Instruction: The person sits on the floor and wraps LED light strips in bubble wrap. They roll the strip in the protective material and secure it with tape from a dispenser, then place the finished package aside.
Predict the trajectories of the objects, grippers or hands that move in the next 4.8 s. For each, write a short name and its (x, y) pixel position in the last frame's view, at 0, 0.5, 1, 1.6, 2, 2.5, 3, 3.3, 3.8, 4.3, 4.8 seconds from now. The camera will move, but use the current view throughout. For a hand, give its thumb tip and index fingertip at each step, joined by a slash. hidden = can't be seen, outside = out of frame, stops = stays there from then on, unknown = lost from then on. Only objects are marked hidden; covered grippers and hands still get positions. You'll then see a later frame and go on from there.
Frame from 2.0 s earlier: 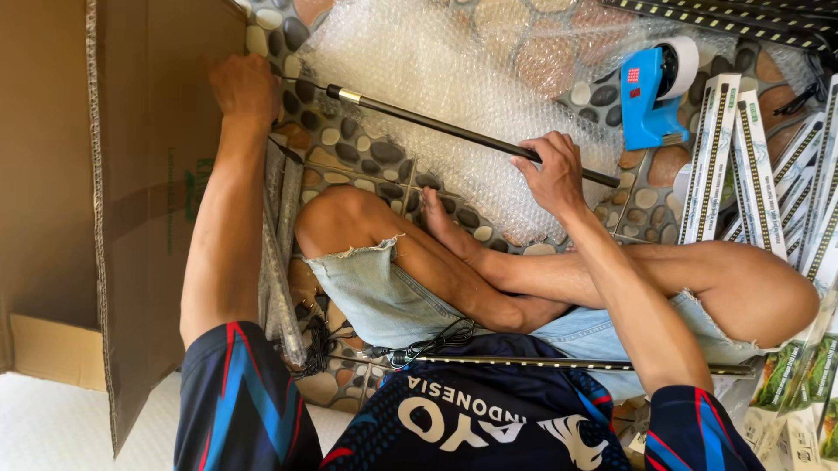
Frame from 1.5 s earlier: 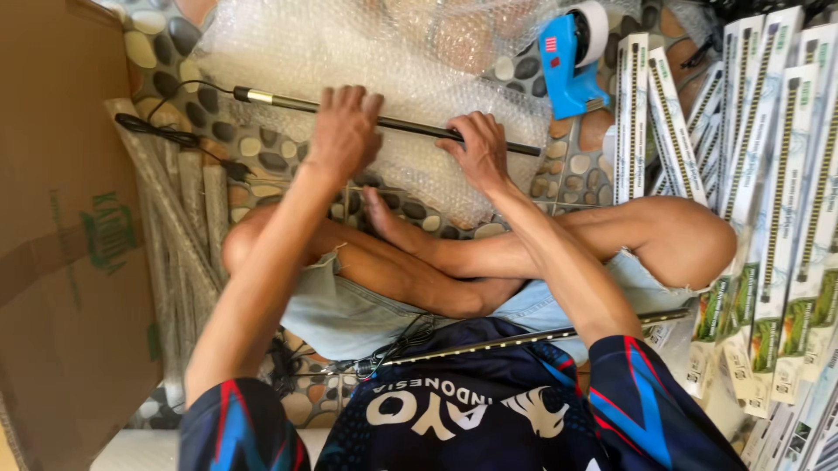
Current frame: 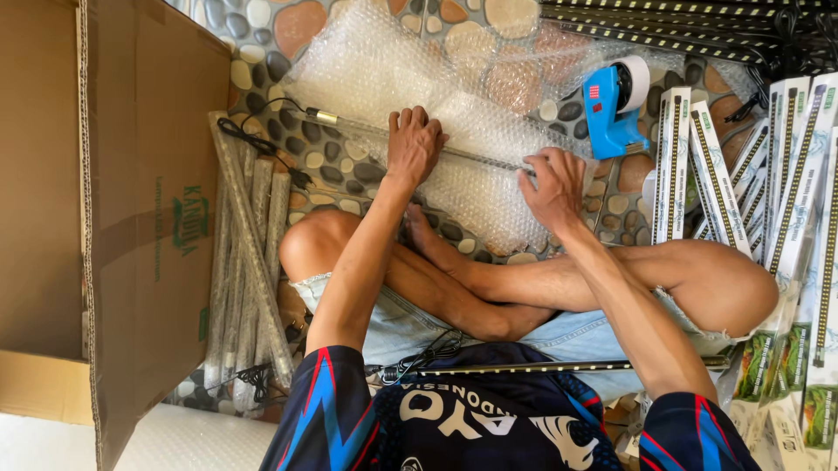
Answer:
black LED light strip: (429, 145) (437, 146) (433, 126) (366, 194) (486, 242) (501, 245) (514, 251) (491, 242) (516, 207) (528, 193) (515, 175)
bubble wrap sheet: (432, 131) (435, 126) (436, 113) (364, 195) (479, 252) (495, 254) (509, 257) (488, 248) (512, 214) (525, 199) (512, 182)
blue tape dispenser: (613, 111) (613, 111) (613, 111) (613, 111) (613, 111) (613, 111) (613, 111) (610, 111) (616, 95) (616, 95) (601, 92)
left hand: (446, 139)/(432, 137) (464, 151)/(439, 143) (480, 132)/(456, 126) (403, 183)/(415, 165) (494, 263)/(489, 256) (527, 252)/(503, 226) (546, 260)/(542, 257) (524, 228)/(512, 233) (544, 214)/(536, 214) (553, 208)/(548, 204) (546, 173)/(524, 186)
right hand: (520, 172)/(527, 163) (518, 179)/(539, 169) (485, 156)/(503, 132) (527, 143)/(533, 147) (628, 136)/(635, 131) (628, 165)/(630, 175) (584, 154)/(590, 144) (603, 149)/(638, 130) (631, 133)/(626, 136) (542, 168)/(556, 168) (621, 119)/(636, 109)

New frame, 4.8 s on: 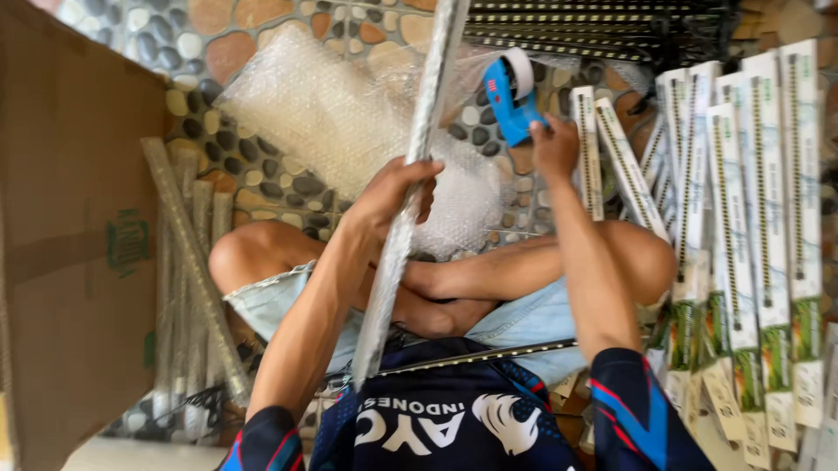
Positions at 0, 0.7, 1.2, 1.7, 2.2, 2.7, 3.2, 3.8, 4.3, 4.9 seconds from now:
black LED light strip: (416, 170) (382, 160) (353, 170) (242, 213) (152, 252) (152, 252) (152, 252) hidden hidden hidden
black LED light strip: (504, 353) (504, 353) (504, 353) (504, 353) (504, 353) (504, 353) (504, 353) (504, 353) (504, 353) (490, 342)
bubble wrap sheet: (415, 177) (382, 166) (354, 174) (243, 219) (152, 252) (152, 252) (152, 252) hidden hidden hidden
bubble wrap sheet: (452, 72) (452, 72) (452, 72) (452, 72) (447, 85) (415, 79) outside (320, 55) (375, 133) (388, 142)
blue tape dispenser: (512, 99) (511, 104) (511, 104) (511, 104) (511, 104) (511, 104) (556, 92) (569, 97) stops
left hand: (442, 166)/(426, 179) (406, 129)/(392, 118) (360, 124)/(371, 118) (267, 213)/(275, 226) (166, 288)/(122, 286) (386, 102)/(396, 135) outside/(432, 20) (162, 55)/(179, 63) (254, 115)/(247, 117) (459, 355)/(459, 335)
right hand: (534, 122)/(546, 113) (542, 154)/(541, 160) (381, 277)/(376, 244) (310, 294)/(329, 283) (455, 118)/(455, 112) (468, 85)/(464, 82) (538, 117)/(583, 99) (526, 108)/(507, 105) (482, 218)/(472, 188) (503, 359)/(502, 336)

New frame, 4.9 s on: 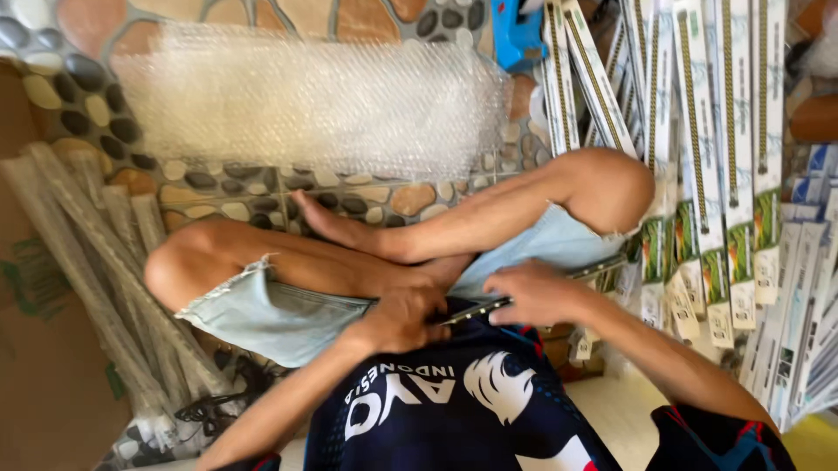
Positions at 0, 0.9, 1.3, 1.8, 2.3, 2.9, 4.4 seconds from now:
black LED light strip: (478, 310) (342, 138) (327, 130) (327, 135) (329, 137) (329, 128) (269, 222)
bubble wrap sheet: (314, 105) (314, 105) (314, 105) (314, 105) (330, 112) (326, 115) (267, 223)
left hand: (449, 328)/(445, 307) (76, 174)/(75, 174) (115, 153)/(117, 156) (314, 142)/(321, 130) (344, 171)/(321, 133) (325, 121)/(312, 126) (305, 237)/(269, 222)
right hand: (493, 319)/(487, 296) (413, 138)/(412, 119) (396, 132)/(398, 117) (396, 137)/(399, 121) (413, 144)/(413, 138) (416, 132)/(423, 111) (488, 33)/(492, 38)

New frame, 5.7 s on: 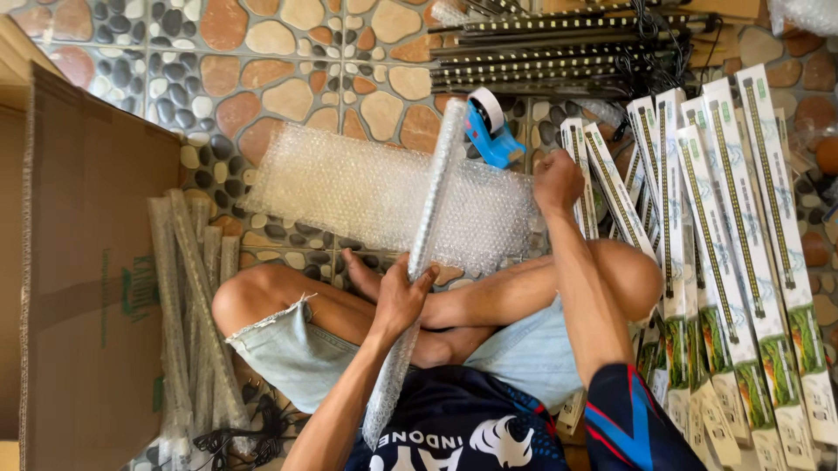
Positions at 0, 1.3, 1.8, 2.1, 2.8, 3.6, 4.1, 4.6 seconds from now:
black LED light strip: (419, 262) (426, 206) (445, 205) (409, 187) (372, 165) (339, 181) (248, 212) (163, 240)
black LED light strip: hidden hidden hidden hidden hidden (550, 87) (550, 87) outside
bubble wrap sheet: (418, 267) (426, 206) (444, 208) (409, 190) (372, 168) (339, 181) (247, 212) (163, 240)
left hand: (441, 265)/(425, 273) (445, 216)/(434, 229) (466, 226)/(453, 238) (434, 181)/(424, 203) (386, 140)/(383, 153) (342, 225)/(376, 218) unknown
right hand: (536, 163)/(543, 165) (542, 159)/(545, 165) (446, 192)/(470, 184) (504, 170)/(530, 132) (507, 153)/(520, 153) (349, 343)/(368, 315) (559, 86)/(551, 102) outside

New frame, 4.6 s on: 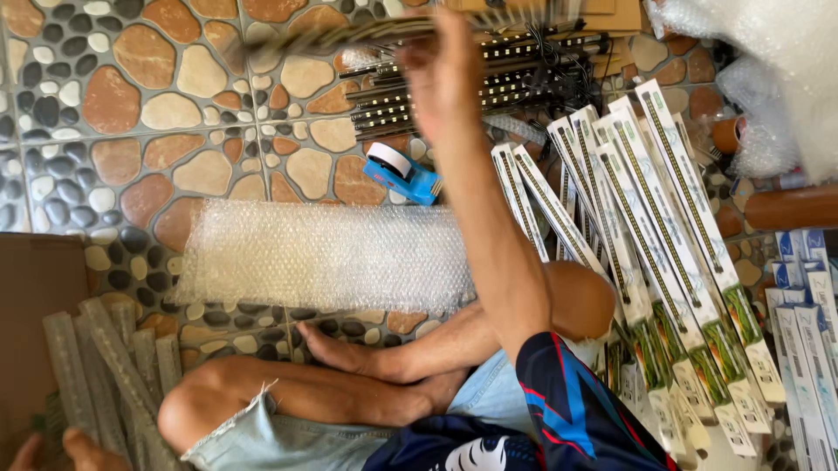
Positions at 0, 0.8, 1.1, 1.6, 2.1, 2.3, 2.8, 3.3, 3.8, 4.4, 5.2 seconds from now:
black LED light strip: (406, 29) (301, 295) (349, 274) (357, 256) (346, 265) (348, 266) (348, 270) (342, 267) (342, 260) (343, 251) (266, 356)
bubble wrap sheet: (334, 255) (334, 255) (334, 255) (334, 255) (334, 255) (334, 255) (333, 258) (336, 257) (332, 252) (330, 250) (259, 363)
left hand: (69, 416)/(38, 417) (59, 306)/(59, 301) (163, 312)/(160, 304) (199, 277)/(196, 275) (332, 270)/(333, 261) (333, 271)/(336, 263) (352, 292)/(336, 266) (346, 257)/(340, 255) (346, 250)/(330, 257) (354, 235)/(333, 234) (275, 374)/(266, 352)
right hand: (432, 15)/(417, 17) (375, 303)/(378, 280) (400, 273)/(404, 258) (408, 262)/(407, 248) (400, 271)/(403, 257) (399, 274)/(405, 261) (403, 287)/(404, 278) (411, 262)/(407, 256) (416, 266)/(432, 252) (385, 267)/(394, 240) (396, 236)/(400, 239)

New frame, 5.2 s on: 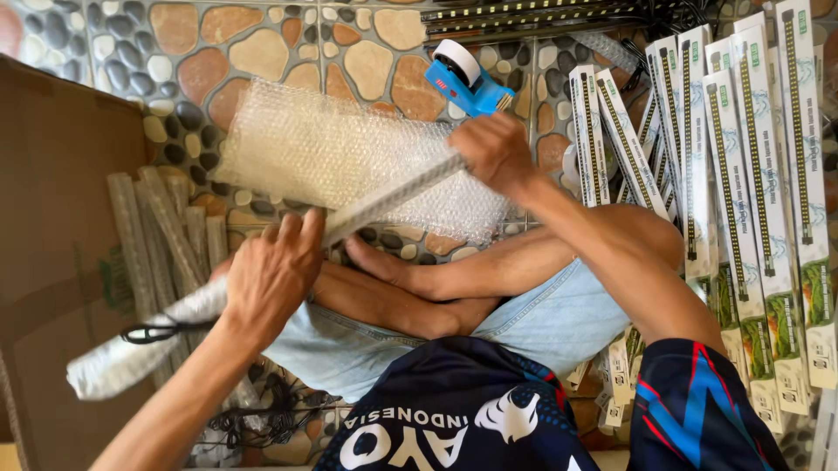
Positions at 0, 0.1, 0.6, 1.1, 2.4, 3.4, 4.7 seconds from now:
black LED light strip: (308, 239) (332, 258) (396, 237) (397, 229) (366, 212) (394, 177) (291, 156)
bubble wrap sheet: (301, 243) (328, 262) (397, 241) (396, 234) (358, 214) (388, 178) (284, 160)
blue tape dispenser: (467, 82) (467, 82) (467, 82) (467, 82) (443, 82) (445, 90) (445, 90)
left hand: (315, 257)/(309, 232) (332, 287)/(315, 268) (421, 252)/(412, 266) (428, 241)/(414, 251) (394, 217)/(388, 249) (421, 197)/(413, 216) (329, 172)/(306, 137)
right hand: (451, 142)/(454, 147) (487, 107)/(483, 118) (497, 94)/(500, 92) (519, 121)/(526, 125) (457, 116)/(483, 83) (397, 187)/(414, 175) (498, 116)/(509, 109)

